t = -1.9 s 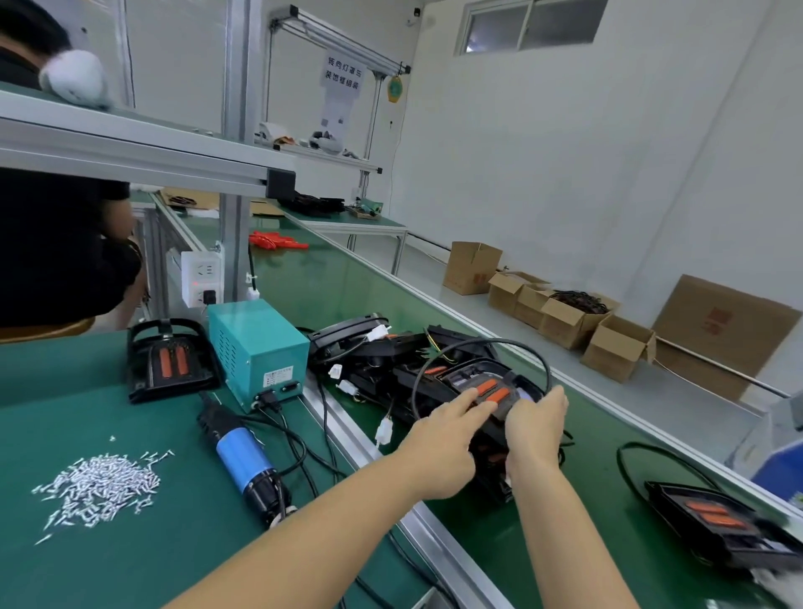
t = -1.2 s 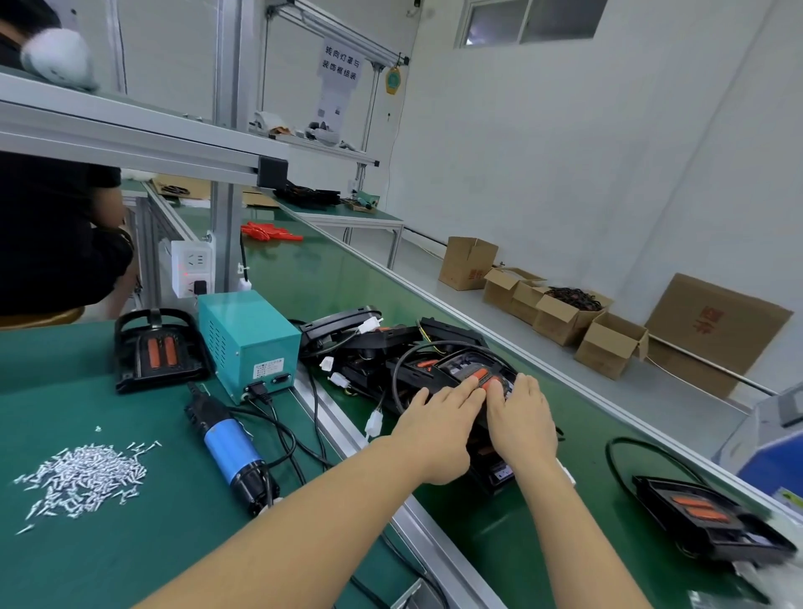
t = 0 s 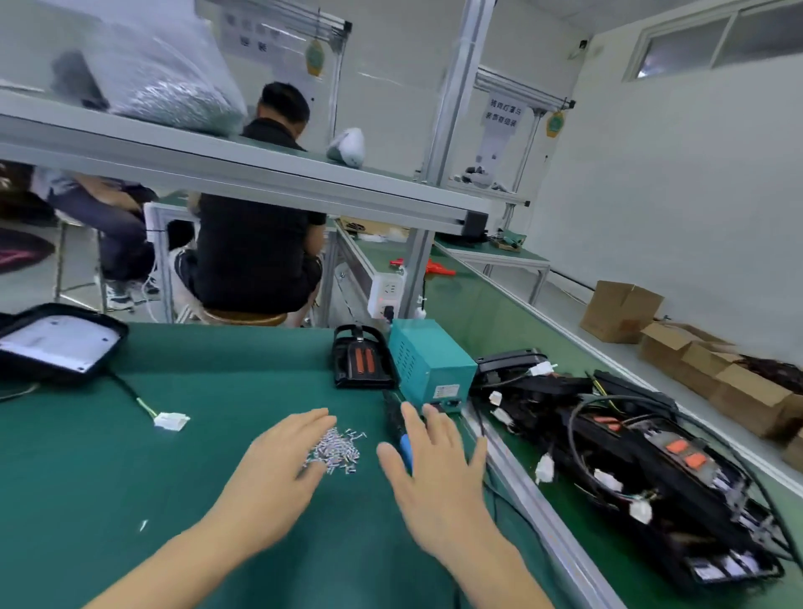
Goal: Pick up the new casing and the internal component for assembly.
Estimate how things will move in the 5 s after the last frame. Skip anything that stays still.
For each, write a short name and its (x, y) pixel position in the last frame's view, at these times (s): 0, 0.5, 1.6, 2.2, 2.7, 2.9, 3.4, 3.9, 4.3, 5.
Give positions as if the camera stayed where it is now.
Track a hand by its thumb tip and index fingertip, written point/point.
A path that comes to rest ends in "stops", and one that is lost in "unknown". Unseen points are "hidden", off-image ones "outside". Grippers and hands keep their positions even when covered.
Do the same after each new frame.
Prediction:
black casing with white LED board and cable: (58, 343) (58, 343) (50, 336) (62, 469) (119, 495) (126, 484) (160, 483) (157, 488) (142, 486) (139, 501)
black insert with two orange strips: (363, 358) (363, 358) (363, 358) (363, 358) (363, 358) (363, 358) (353, 348) (214, 358) (117, 492) (115, 501)
left hand: (325, 450)/(339, 402) (89, 498)/(101, 437) (5, 390)/(18, 377) (119, 528)/(120, 507) (111, 559)/(143, 550) (91, 512)/(113, 502) (65, 496)/(56, 455) (57, 495)/(60, 463) (19, 502)/(48, 463) (58, 487)/(82, 438)
right hand: (384, 437)/(404, 395) (134, 490)/(171, 434) (84, 575)/(130, 518) (153, 473)/(121, 462) (245, 399)/(246, 424) (312, 375)/(339, 361) (328, 372)/(371, 354) (196, 413)/(251, 349) (107, 573)/(169, 468) (148, 523)/(181, 436)

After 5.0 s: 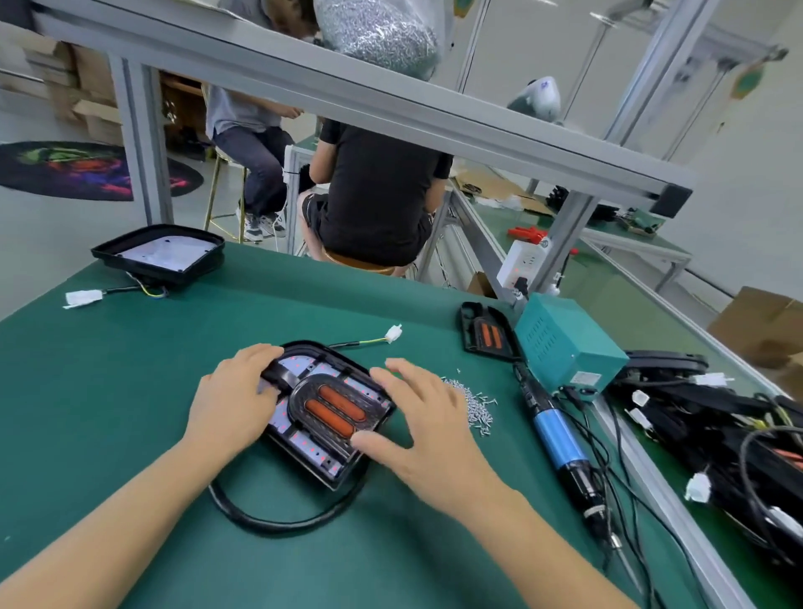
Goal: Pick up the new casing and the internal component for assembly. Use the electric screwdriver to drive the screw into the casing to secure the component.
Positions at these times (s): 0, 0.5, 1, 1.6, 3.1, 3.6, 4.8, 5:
blue and black electric screwdriver: (558, 438) (551, 422) (556, 428) (658, 411) (561, 311) (549, 325) (462, 296) (459, 295)
small silver screw: hidden hidden hidden hidden (368, 372) (359, 361) (337, 364) (338, 361)
left hand: (266, 383)/(279, 348) (464, 386)/(481, 387) (436, 416)/(431, 410) (467, 408)/(473, 418) (364, 383)/(375, 381) (355, 371)/(363, 359) (262, 367)/(262, 372) (267, 359)/(266, 350)
right hand: (350, 434)/(367, 366) (540, 434)/(557, 429) (534, 441)/(561, 424) (616, 394)/(619, 369) (547, 260)/(564, 252) (533, 276)/(553, 270) (449, 266)/(472, 248) (448, 264)/(472, 245)

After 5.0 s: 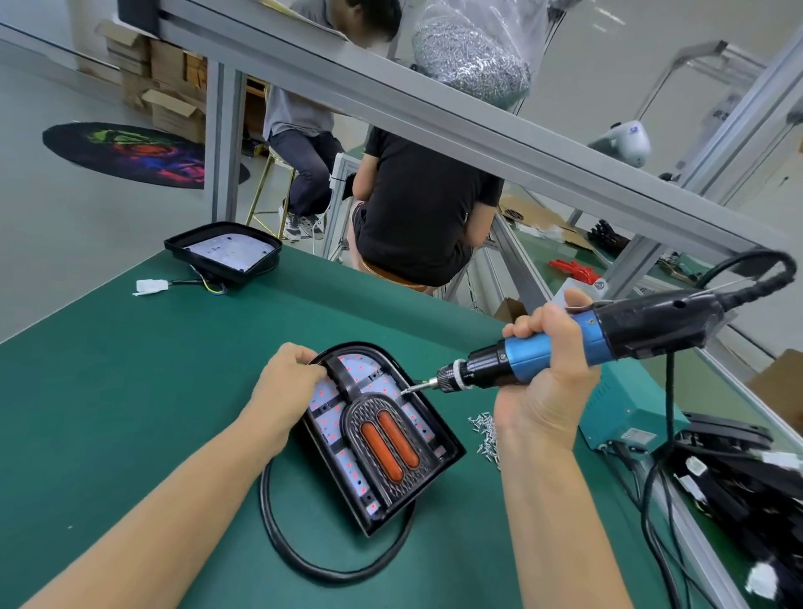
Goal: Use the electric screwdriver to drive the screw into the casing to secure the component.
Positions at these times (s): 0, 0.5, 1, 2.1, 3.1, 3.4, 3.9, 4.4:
blue and black electric screwdriver: (558, 349) (608, 399) (585, 395) (553, 389) (530, 397) (590, 417) (720, 522) (755, 551)
small silver screw: (405, 392) (446, 436) (443, 440) (436, 441) hidden hidden hidden hidden
left hand: (320, 372)/(320, 363) (350, 362)/(342, 373) (350, 361)/(345, 370) (348, 357)/(342, 365) (346, 357)/(340, 367) (338, 357)/(329, 366) (352, 356)/(343, 344) (493, 450)/(506, 458)
right hand: (535, 309)/(562, 293) (578, 357)/(610, 334) (556, 358)/(586, 337) (521, 361)/(551, 349) (489, 374)/(517, 368) (564, 371)/(606, 351) (704, 462)/(744, 467) (735, 491)/(777, 489)

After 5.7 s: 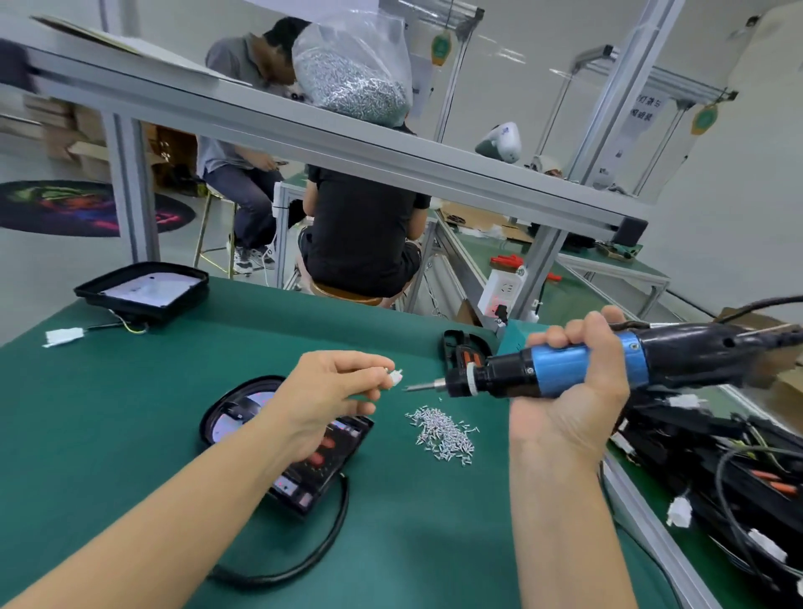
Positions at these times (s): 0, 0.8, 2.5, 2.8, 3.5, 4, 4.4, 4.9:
blue and black electric screwdriver: (587, 364) (469, 317) hidden (578, 422) (578, 443) (626, 436) (633, 419) (585, 393)
small silver screw: hidden hidden hidden hidden hidden (450, 433) (443, 418) (401, 408)
left hand: (387, 377)/(395, 372) (306, 372)/(314, 370) (269, 376)/(274, 384) (391, 389)/(399, 393) (424, 455)/(434, 463) (446, 438)/(452, 438) (439, 423)/(446, 426) (397, 414)/(400, 414)
right hand: (573, 315)/(604, 314) (450, 271)/(473, 267) unknown

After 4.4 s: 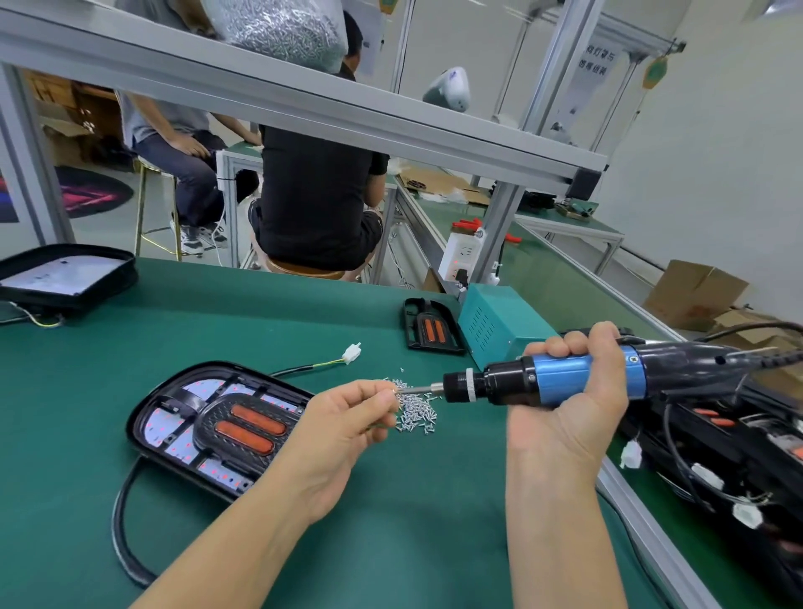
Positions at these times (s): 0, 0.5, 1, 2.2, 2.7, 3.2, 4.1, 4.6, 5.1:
black casing with white LED board and cable: (226, 427) (226, 427) (226, 427) (222, 435) (216, 425) (216, 425) (216, 425) (216, 425) (187, 445)
blue and black electric screwdriver: (587, 375) (533, 353) (379, 346) (360, 395) (447, 392) (505, 390) (412, 355) (349, 332) (209, 332)
small silver screw: (398, 390) (350, 385) (225, 435) (228, 481) hidden hidden hidden hidden hidden
small silver screw: hidden hidden hidden hidden hidden hidden (378, 395) (218, 418) (118, 437)
left hand: (394, 396)/(400, 399) (347, 391)/(350, 392) (184, 401)/(188, 406) (203, 440)/(208, 451) (369, 371)/(374, 378) (361, 398)/(372, 402) (363, 371)/(368, 386) (131, 404)/(118, 388) (134, 403)/(149, 399)
right hand: (590, 322)/(596, 325) (535, 299)/(546, 303) (370, 295)/(389, 289) (343, 346)/(383, 326) unknown

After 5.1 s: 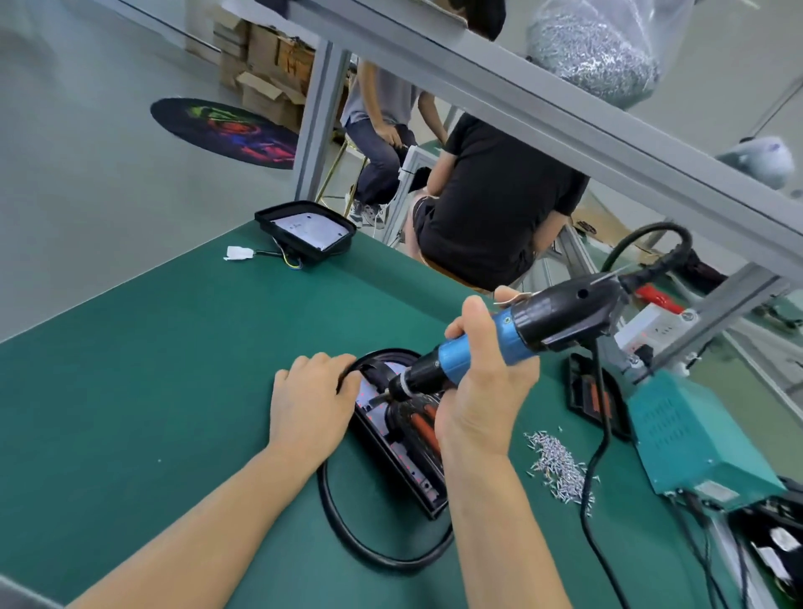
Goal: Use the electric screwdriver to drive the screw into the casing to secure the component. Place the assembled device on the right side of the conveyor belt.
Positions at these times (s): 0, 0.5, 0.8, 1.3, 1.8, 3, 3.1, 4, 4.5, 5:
black casing with white LED board and cable: (399, 427) (396, 429) (396, 430) (412, 428) (421, 430) (435, 437) (430, 435) (423, 431) (425, 433) (418, 441)
blue and black electric screwdriver: (484, 348) (461, 343) (462, 344) (679, 485) outside (704, 604) (705, 606) (693, 565) stops
right hand: (466, 302)/(491, 297) (446, 298)/(466, 300) (444, 301)/(457, 315) unknown

